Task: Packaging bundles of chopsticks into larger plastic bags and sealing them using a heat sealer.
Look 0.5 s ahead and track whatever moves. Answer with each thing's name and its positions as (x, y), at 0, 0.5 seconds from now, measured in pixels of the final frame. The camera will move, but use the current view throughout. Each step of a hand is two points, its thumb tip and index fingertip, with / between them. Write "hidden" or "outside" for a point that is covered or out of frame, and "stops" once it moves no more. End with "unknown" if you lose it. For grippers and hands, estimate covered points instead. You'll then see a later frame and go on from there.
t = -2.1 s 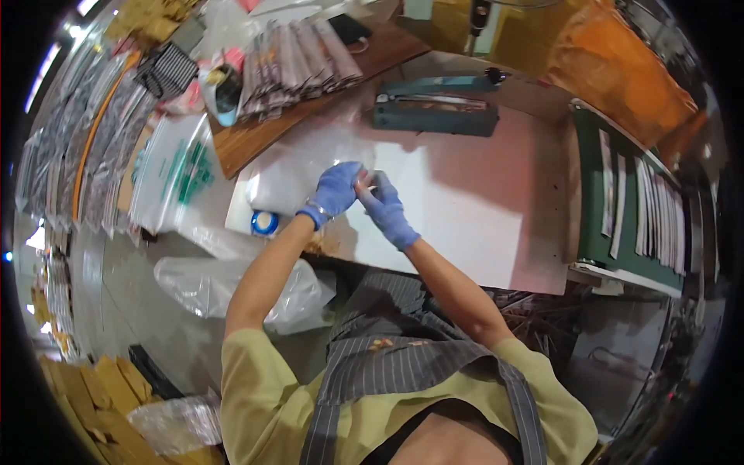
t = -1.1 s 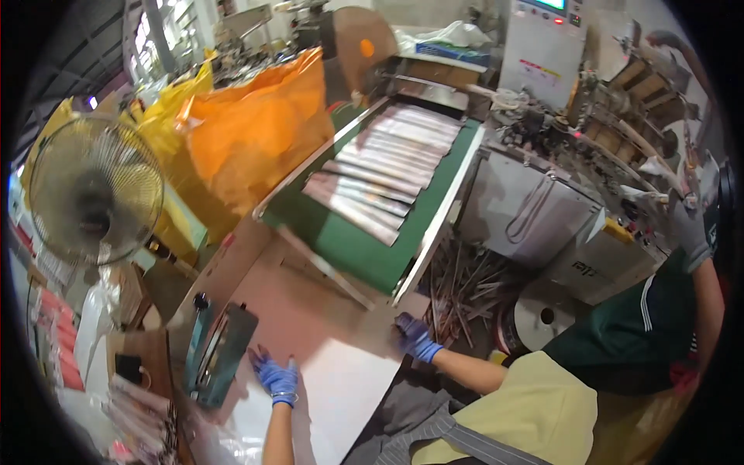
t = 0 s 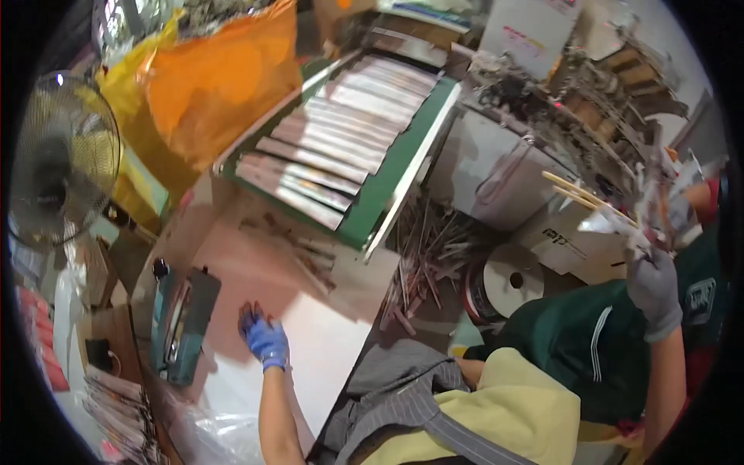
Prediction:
left hand: (265, 325)/(248, 310) (277, 319)/(261, 299)
right hand: (589, 281)/(581, 279) (643, 248)/(640, 238)

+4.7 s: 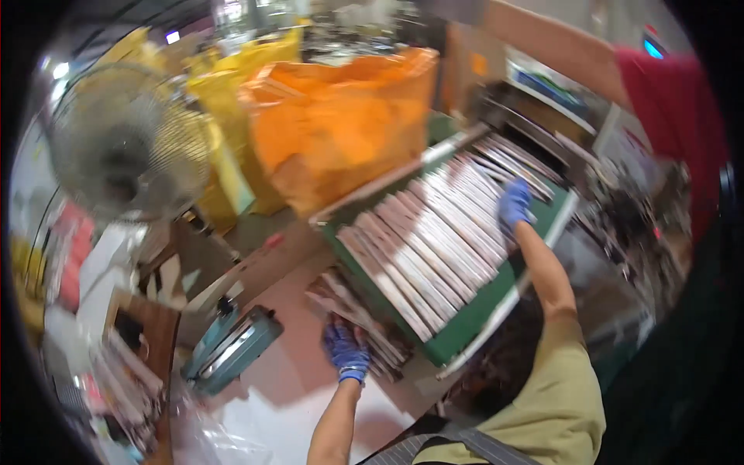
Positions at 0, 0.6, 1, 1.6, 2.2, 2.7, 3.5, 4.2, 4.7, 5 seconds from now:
first bundle of wrapped chopsticks: (428, 238) (428, 238) (457, 231) (393, 283) (369, 327) (355, 363) (385, 433) (391, 458) (413, 435) (314, 424)
small clear plastic bag: (221, 437) (221, 437) (221, 437) (221, 437) (221, 437) (221, 437) (221, 437) outside (401, 438) (327, 435)
left hand: (362, 328)/(339, 314) (369, 325)/(351, 310) (389, 322)/(368, 308) (362, 283)/(350, 285) (365, 296)/(318, 305) (374, 377)/(326, 343) (369, 438)/(358, 397) outside (428, 464)/(420, 457) (264, 432)/(265, 429)
right hand: (510, 189)/(511, 186) (503, 164)/(524, 160) (518, 163)/(523, 161) (398, 263)/(412, 234) (368, 274)/(391, 260) (371, 368)/(353, 344) (349, 431)/(308, 393) outside/(287, 442) (444, 428)/(435, 425) (378, 391)/(373, 392)

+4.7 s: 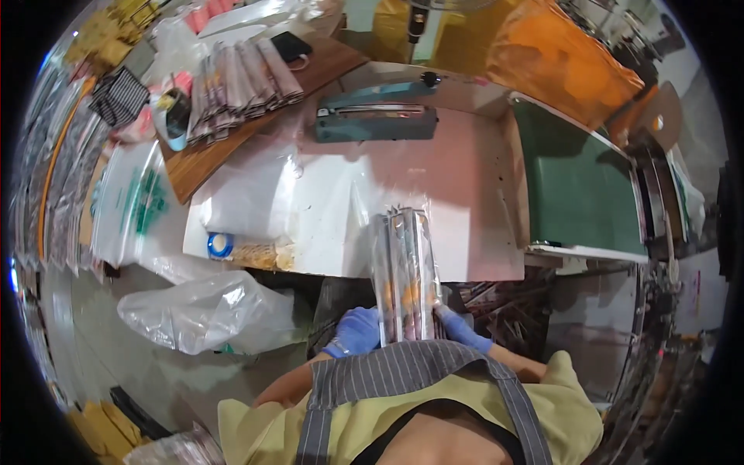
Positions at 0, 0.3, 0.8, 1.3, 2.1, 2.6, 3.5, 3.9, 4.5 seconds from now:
first bundle of wrapped chopsticks: (405, 276) (397, 162) (444, 153) (436, 207) (376, 184) (351, 211) (346, 217) (346, 217) (368, 219)
small clear plastic bag: (403, 262) (396, 175) (442, 156) (437, 202) (374, 180) (349, 207) (343, 213) (343, 213) (367, 213)
small clear plastic bag: hidden hidden hidden hidden hidden (264, 196) (293, 190) (299, 191) (325, 188)
left hand: (386, 314)/(384, 304) (345, 142)/(350, 139) (428, 135)/(428, 134) (432, 158)/(429, 146) (347, 198)/(341, 198) (258, 208)/(253, 209) (261, 185)/(255, 189) (278, 188)/(259, 172) (348, 227)/(340, 203)
right hand: (428, 293)/(421, 289) (459, 174)/(458, 170) (454, 154)/(463, 127) (427, 71)/(432, 66) (429, 91)/(426, 90) (367, 216)/(369, 192) (324, 181)/(331, 185) (328, 217)/(331, 221) (378, 200)/(393, 183)

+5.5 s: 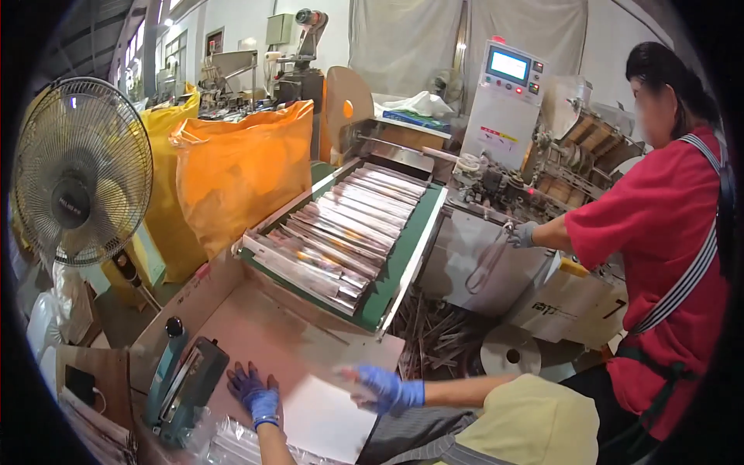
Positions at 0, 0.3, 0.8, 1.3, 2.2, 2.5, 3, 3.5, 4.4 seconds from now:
second bundle of wrapped chopsticks: (343, 232) (343, 232) (343, 232) (343, 232) (324, 273) (293, 309) (291, 372) (300, 361) (395, 459)
left hand: (274, 381)/(249, 365) (271, 382)/(249, 369) (265, 379)/(246, 371) (262, 384)/(246, 378) (292, 345)/(265, 347) (245, 332)/(242, 333) (263, 355)/(259, 353) (322, 398)/(272, 364) outside
right hand: (356, 390)/(342, 365) (425, 106)/(422, 106) (305, 361)/(300, 352) (361, 310)/(355, 297) (353, 211)/(357, 213) (291, 286)/(298, 278) (262, 346)/(262, 355) (333, 398)/(288, 317) (324, 452)/(312, 459)

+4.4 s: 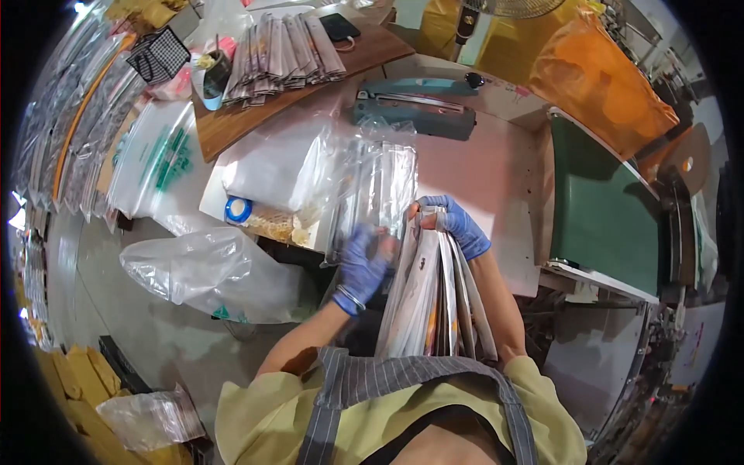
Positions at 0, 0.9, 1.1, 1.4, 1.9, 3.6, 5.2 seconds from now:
first bundle of wrapped chopsticks: (379, 198) (379, 198) (379, 198) (379, 198) (379, 198) (318, 198) (149, 261)
second bundle of wrapped chopsticks: (432, 291) (434, 286) (454, 286) (490, 159) (499, 152) (338, 192) (149, 219)
small clear plastic bag: (379, 193) (379, 193) (379, 193) (379, 193) (379, 193) (317, 195) (148, 259)
small clear plastic bag: (343, 203) (443, 235) (455, 274) (473, 161) (480, 152) (331, 188) (175, 184)
large clear plastic bag: (215, 276) (215, 276) (215, 276) (215, 276) (215, 276) hidden (232, 278)
left hand: (391, 234)/(384, 223) (422, 279)/(432, 283) (417, 292)/(417, 286) (431, 116)/(433, 104) (461, 83)/(465, 89) (302, 196)/(305, 179) (170, 310)/(157, 289)
right hand: (429, 224)/(414, 217) (456, 263)/(451, 252) (479, 292)/(464, 288) (530, 185)/(521, 171) (547, 125)/(557, 118) (357, 202)/(387, 189) (175, 243)/(167, 209)

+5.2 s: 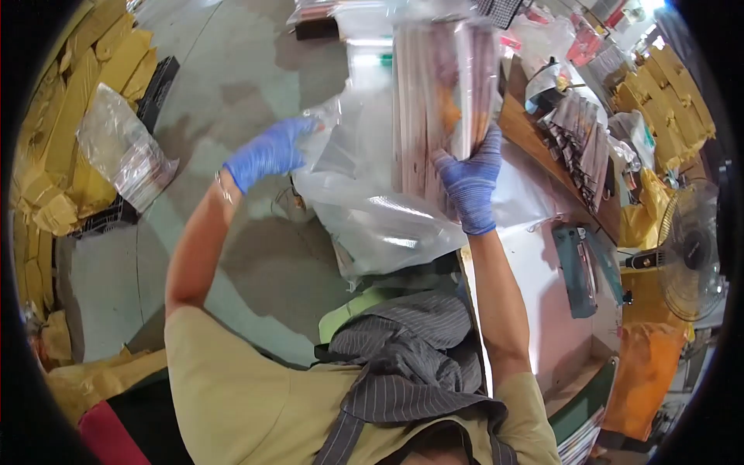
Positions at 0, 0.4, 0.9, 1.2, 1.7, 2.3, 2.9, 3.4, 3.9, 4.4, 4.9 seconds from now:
first bundle of wrapped chopsticks: (425, 122) (363, 199) hidden hidden hidden hidden hidden hidden hidden hidden hidden
second bundle of wrapped chopsticks: (456, 99) (372, 196) hidden hidden hidden hidden hidden hidden hidden hidden hidden
third bundle of wrapped chopsticks: (579, 443) (579, 443) (579, 443) (579, 443) (579, 443) (579, 443) (579, 443) (542, 409) (553, 356) (533, 345) (542, 348)
small clear plastic bag: (425, 119) (363, 199) hidden hidden hidden hidden hidden hidden hidden hidden hidden
small clear plastic bag: (456, 95) (372, 196) hidden hidden hidden hidden hidden hidden hidden hidden hidden
small clear plastic bag: (523, 186) (523, 186) (523, 186) (523, 186) (505, 196) (537, 209) (529, 241) stops
large clear plastic bag: (372, 192) (373, 193) (370, 200) (379, 183) (350, 152) stops
left hand: (307, 144)/(320, 115) (316, 152)/(333, 104) (328, 94)/(323, 90) (340, 71)/(318, 59) (507, 194)/(507, 189) (530, 228)/(527, 220) (552, 347)/(566, 339) (554, 369)/(569, 349) (571, 348)/(565, 321) (538, 345)/(551, 335) (561, 338)/(560, 311)
right hand: (437, 139)/(464, 113) (362, 239)/(383, 214) (403, 267)/(406, 240) (414, 241)/(425, 229) (532, 289)/(530, 284) (533, 271)/(532, 272) (591, 403)/(596, 403) outside (582, 371)/(577, 377) (566, 359)/(557, 369) (566, 353)/(557, 360)

